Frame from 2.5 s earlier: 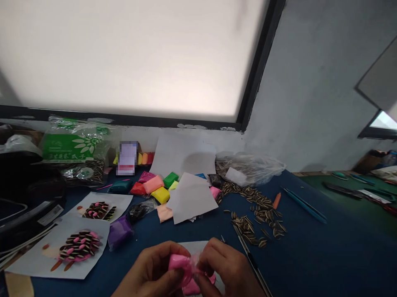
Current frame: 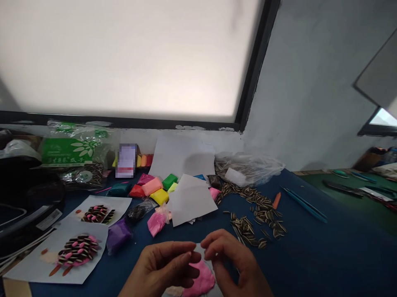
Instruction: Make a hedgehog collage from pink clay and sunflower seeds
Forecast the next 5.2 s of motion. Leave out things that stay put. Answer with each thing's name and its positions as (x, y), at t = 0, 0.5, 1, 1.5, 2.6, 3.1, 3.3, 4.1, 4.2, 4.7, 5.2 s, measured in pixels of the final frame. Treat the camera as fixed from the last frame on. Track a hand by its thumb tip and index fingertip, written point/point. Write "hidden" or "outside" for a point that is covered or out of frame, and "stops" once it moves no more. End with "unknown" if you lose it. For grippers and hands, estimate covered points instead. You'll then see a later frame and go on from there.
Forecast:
right hand: (211, 260)/(202, 263) (195, 284)/(196, 268) (198, 269)/(193, 271) (212, 259)/(211, 268) (221, 275)/(209, 274) (219, 267)/(209, 266) (213, 268)/(206, 268) (217, 282)/(205, 263) (218, 281)/(204, 263) (222, 283)/(202, 261) (213, 280)/(201, 262)

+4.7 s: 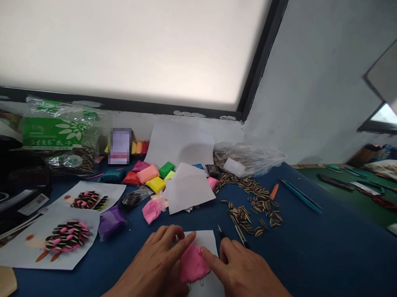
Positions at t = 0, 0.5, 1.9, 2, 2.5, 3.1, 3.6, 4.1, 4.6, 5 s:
left hand: (170, 280)/(198, 237) (173, 281)/(194, 237) (170, 280)/(198, 240) (171, 279)/(198, 240) (170, 279)/(201, 256) (174, 277)/(202, 255) (175, 276)/(204, 258) (174, 281)/(199, 246) (178, 278)/(196, 243) (161, 287)/(196, 244)
right hand: (218, 269)/(198, 248) (209, 266)/(198, 250) (212, 272)/(200, 257) (212, 275)/(198, 257) (219, 274)/(208, 264) (222, 272)/(206, 261) (221, 274)/(210, 268) (217, 271)/(206, 262) (209, 273)/(201, 255) (207, 269)/(199, 255)

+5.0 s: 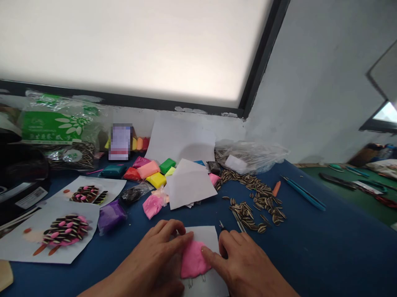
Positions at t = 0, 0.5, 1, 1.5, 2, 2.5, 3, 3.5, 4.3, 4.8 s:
left hand: (162, 283)/(197, 240) (161, 279)/(198, 239) (175, 277)/(206, 252) (167, 279)/(205, 250) (166, 285)/(204, 249) (168, 281)/(198, 235) (166, 278)/(196, 238) (176, 281)/(199, 239) (170, 276)/(197, 236) (171, 277)/(200, 247)
right hand: (210, 265)/(201, 250) (209, 262)/(203, 254) (218, 266)/(206, 250) (218, 267)/(208, 257) (218, 269)/(211, 262) (222, 266)/(210, 256) (210, 253)/(204, 251) (208, 245)/(198, 244) (211, 263)/(205, 251) (212, 264)/(205, 255)

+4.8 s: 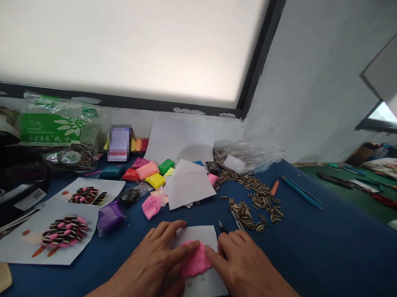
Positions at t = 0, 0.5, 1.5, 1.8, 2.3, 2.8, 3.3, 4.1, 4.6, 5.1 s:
left hand: (170, 276)/(200, 247) (176, 277)/(202, 254) (171, 281)/(202, 238) (167, 283)/(195, 235) (173, 283)/(195, 236) (183, 282)/(190, 226) (190, 291)/(190, 234) (187, 291)/(192, 235) (188, 292)/(191, 232) (180, 286)/(188, 231)
right hand: (212, 263)/(204, 254) (217, 249)/(199, 252) (222, 277)/(206, 262) (226, 272)/(206, 255) (222, 258)/(204, 256) (222, 259)/(206, 259) (218, 258)/(203, 251) (214, 234)/(202, 230) (213, 235)/(210, 237) (215, 235)/(213, 239)

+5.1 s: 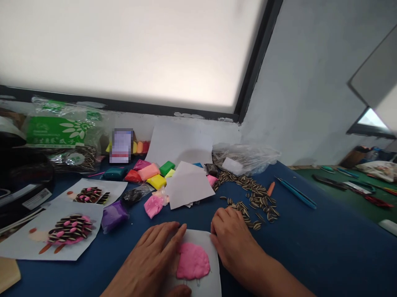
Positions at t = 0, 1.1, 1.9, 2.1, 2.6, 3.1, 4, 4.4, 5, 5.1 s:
flattened pink clay piece: (193, 262) (189, 254) stops
left hand: (181, 283)/(189, 230) (185, 276)/(188, 228) (185, 280)/(195, 228) (184, 281)/(195, 228) (187, 281)/(195, 229) (189, 283)/(196, 231) (189, 284)/(197, 227) (188, 280)/(196, 226) (190, 281)/(194, 228) (190, 283)/(193, 231)
right hand: (215, 233)/(213, 237) (214, 250)/(199, 255) (209, 259)/(198, 260) (208, 259)/(196, 250) (203, 258)/(194, 249) (195, 264)/(191, 263) (201, 256)/(194, 252) (205, 254)/(201, 259) (198, 271)/(201, 265) (196, 278)/(198, 266)

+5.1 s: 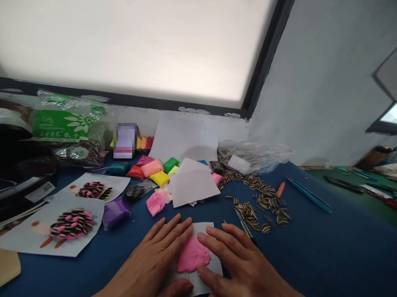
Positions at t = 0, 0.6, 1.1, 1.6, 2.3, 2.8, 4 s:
left hand: (192, 287)/(197, 231) (189, 286)/(197, 231) (192, 285)/(198, 229) (189, 283)/(197, 229) (185, 283)/(203, 244) (187, 284)/(202, 241) (184, 281)/(198, 225)
right hand: (199, 285)/(201, 270) (208, 278)/(202, 264) (202, 293)/(195, 263) (213, 262)/(212, 268) (205, 283)/(202, 268) (209, 280)/(201, 254) outside/(196, 259)

